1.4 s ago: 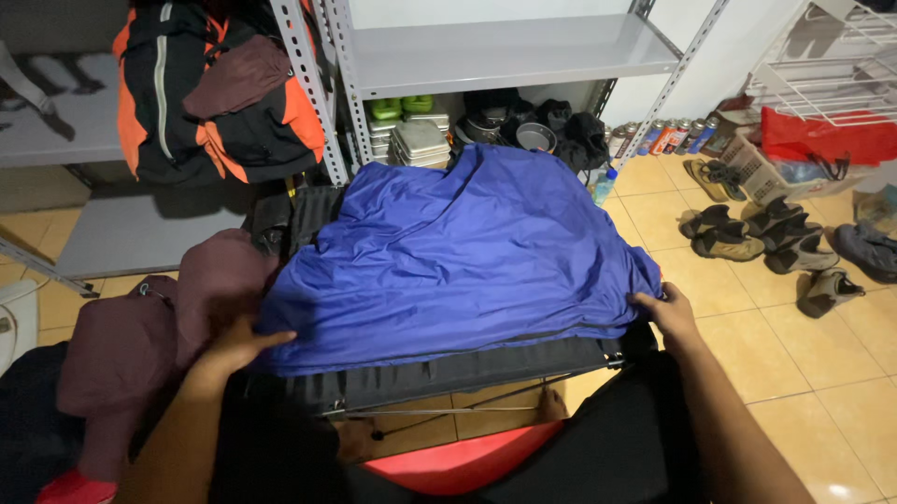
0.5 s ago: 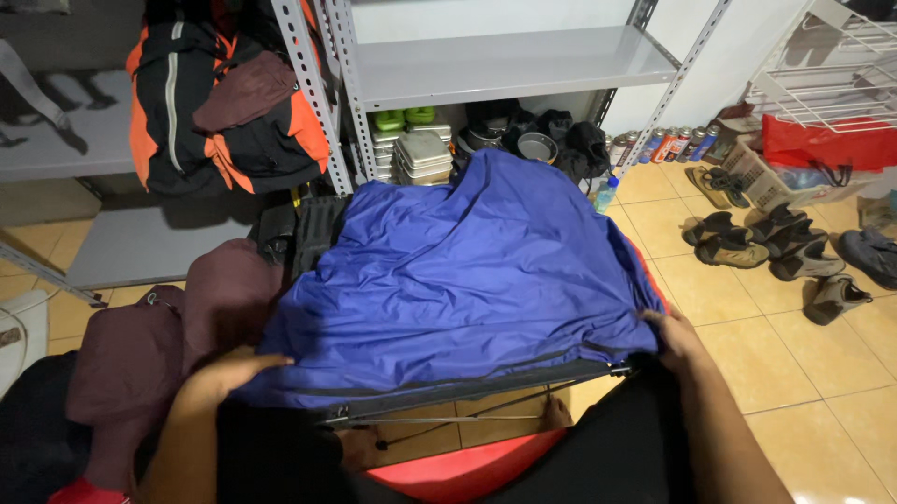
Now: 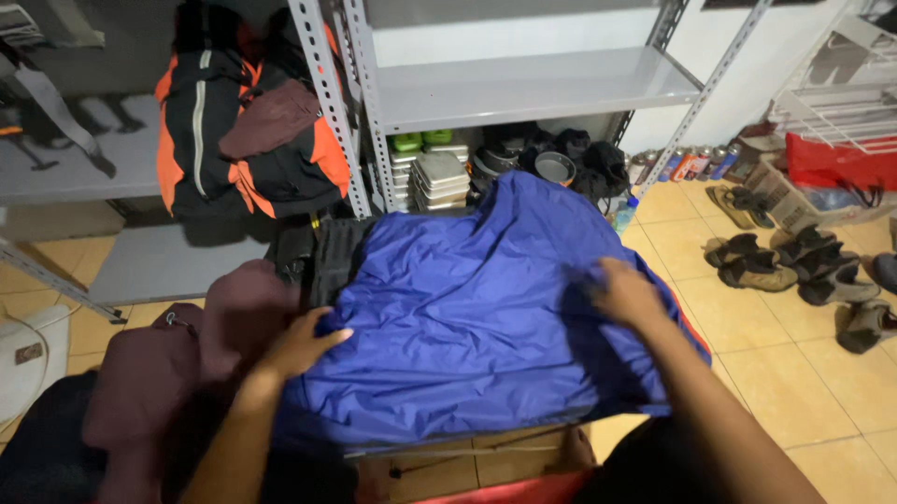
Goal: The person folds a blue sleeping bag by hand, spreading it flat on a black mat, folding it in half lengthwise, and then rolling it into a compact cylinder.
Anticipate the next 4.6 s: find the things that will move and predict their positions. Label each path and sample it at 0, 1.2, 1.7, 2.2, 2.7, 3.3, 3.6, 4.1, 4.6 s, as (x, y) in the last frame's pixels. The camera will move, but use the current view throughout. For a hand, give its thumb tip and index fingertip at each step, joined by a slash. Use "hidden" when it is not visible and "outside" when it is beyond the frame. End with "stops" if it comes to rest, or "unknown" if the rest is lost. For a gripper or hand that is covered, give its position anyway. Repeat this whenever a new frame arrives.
blue sleeping bag: (484, 319) (464, 298) (461, 312) (461, 312) (477, 305) (484, 305) (490, 313) (480, 323) (494, 318)
left hand: (349, 333)/(332, 311) (380, 339)/(348, 331) (352, 327)/(302, 306) (335, 314)/(306, 275) (346, 328)/(314, 281) (344, 321)/(319, 278) (360, 340)/(336, 264) (375, 243)/(382, 222) (397, 362)/(399, 310)
right hand: (584, 285)/(595, 265) (328, 212)/(329, 201) (479, 197)/(507, 181) (555, 222)/(562, 215) (566, 273)/(579, 258) (638, 244)/(652, 220) (639, 299)/(601, 293) (548, 242)/(549, 227) (571, 303)/(556, 280)

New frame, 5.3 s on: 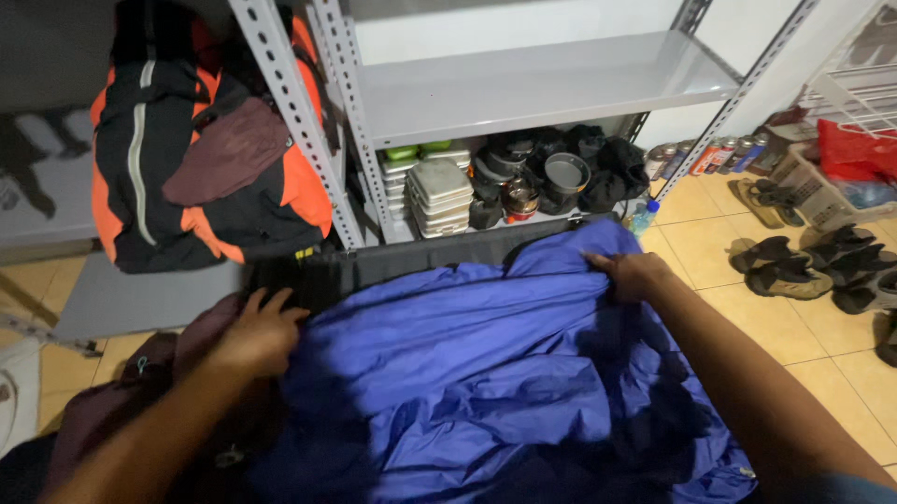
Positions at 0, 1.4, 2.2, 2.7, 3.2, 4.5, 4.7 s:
blue sleeping bag: (505, 385) (481, 369) (513, 384) (528, 395) (519, 369) (498, 382) (506, 377)
left hand: (283, 352)/(289, 342) (329, 305)/(287, 288) (348, 427)/(302, 387) (349, 378)/(312, 305) (386, 365)/(379, 353) (374, 388)/(366, 356) (364, 407)/(335, 359)
right hand: (615, 296)/(589, 255) (598, 266)/(623, 222) (716, 406)/(709, 361) (355, 317)/(355, 255) (358, 272)/(355, 258) (344, 287)/(332, 255) (314, 265)/(346, 243)

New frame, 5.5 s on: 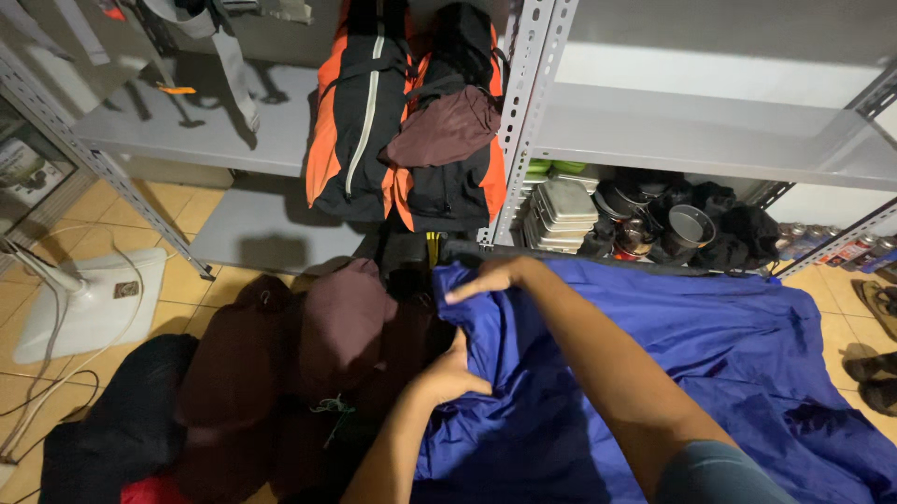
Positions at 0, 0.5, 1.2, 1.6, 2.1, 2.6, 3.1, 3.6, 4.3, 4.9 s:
blue sleeping bag: (638, 392) (624, 388) (625, 385) (646, 405) (584, 385) (654, 417) (669, 385) (709, 394) (623, 408) (631, 422)
left hand: (496, 389)/(464, 318) (495, 362)/(465, 362) (489, 373)/(461, 380) (486, 397)/(447, 393) (401, 424)/(379, 357) (666, 358)/(673, 345) (749, 281)/(741, 271) (753, 342)/(749, 311) (449, 423)/(399, 384) (393, 424)/(382, 398)
right hand: (445, 300)/(473, 290) (456, 263)/(474, 230) (454, 247)/(475, 223) (484, 378)/(485, 342) (798, 421)/(856, 413) (853, 481)/(878, 502) (858, 499)/outside outside outside outside

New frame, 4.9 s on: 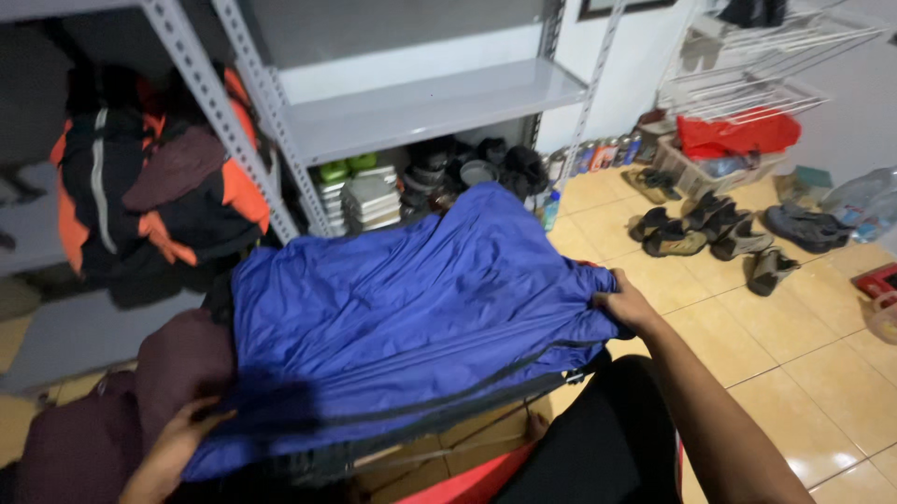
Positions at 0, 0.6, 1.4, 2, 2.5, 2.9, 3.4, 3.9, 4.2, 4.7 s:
left hand: (231, 412)/(221, 399) (244, 461)/(241, 439) (205, 420)/(195, 411) (214, 441)/(217, 441) (302, 465)/(312, 414) (280, 434)/(296, 407) (257, 435)/(265, 410) (238, 404)/(246, 389) (468, 390)/(454, 339) (589, 379)/(568, 338)
right hand: (595, 302)/(602, 281) (569, 351)/(554, 332) (585, 380)/(575, 340) (584, 320)/(568, 313) (514, 383)/(497, 353) (524, 369)/(512, 344) (591, 348)/(581, 329) (593, 322)/(584, 324) (583, 321)/(554, 319) (608, 327)/(592, 319)

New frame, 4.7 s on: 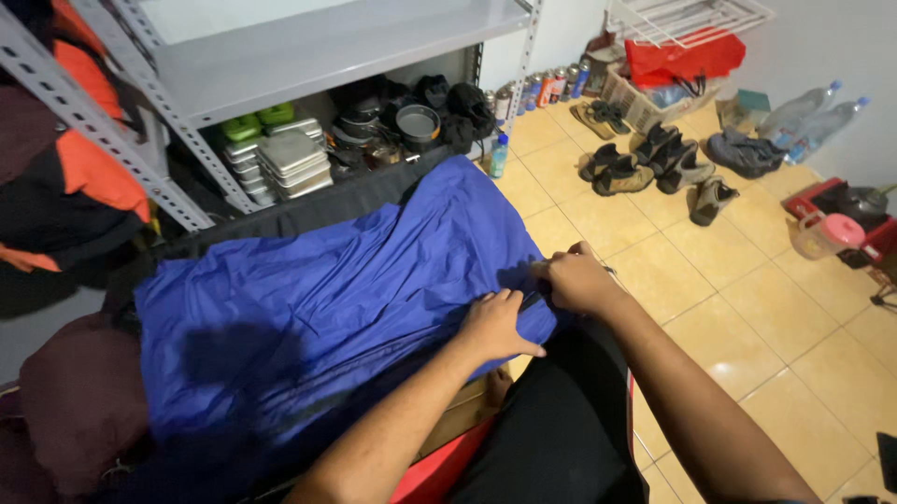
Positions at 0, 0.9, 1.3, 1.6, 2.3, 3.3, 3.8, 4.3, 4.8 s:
blue sleeping bag: (343, 322) (366, 299) (351, 290) (351, 291) (362, 295) (361, 315) (358, 312) (365, 305) (367, 322)
left hand: (542, 353)/(518, 309) (396, 208)/(372, 199) (406, 180)/(365, 162) (375, 181)/(362, 149) (445, 355)/(466, 326) (479, 386)/(489, 369) (463, 378)/(474, 364) (274, 300)/(235, 267) (136, 319)/(107, 328)
right hand: (560, 292)/(543, 283) (544, 320)/(545, 312) (506, 281)/(528, 281) (523, 301)/(527, 278) (524, 280)/(516, 270) (537, 268)/(525, 266) (554, 272)/(557, 263) (492, 266)/(477, 260) (433, 194)/(434, 205)

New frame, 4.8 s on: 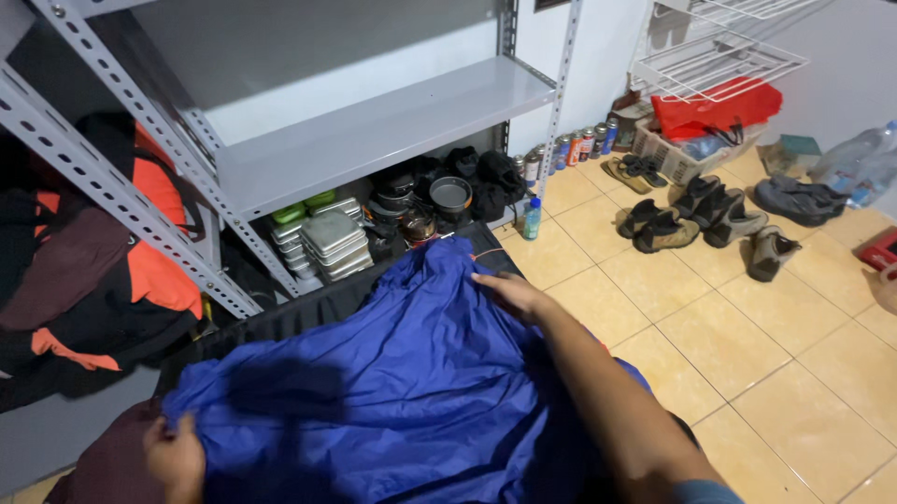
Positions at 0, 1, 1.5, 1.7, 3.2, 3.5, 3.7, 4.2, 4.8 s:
blue sleeping bag: (406, 406) (378, 381) (379, 373) (384, 375) (398, 385) (391, 393) (389, 406) (386, 415) (388, 428)
left hand: (187, 406)/(161, 415) (176, 406)/(148, 397) (164, 405)/(133, 408) (181, 388)/(152, 381) (310, 401)/(283, 364) (337, 459)/(317, 421) (336, 497)/(312, 450) outside outside
right hand: (470, 275)/(472, 284) (471, 236)/(477, 223) (477, 243)/(476, 230) (475, 268)/(479, 267) (452, 312)/(455, 281) (460, 363)/(456, 330) (480, 356)/(480, 323) (596, 425)/(614, 397) (615, 388)/(610, 368)

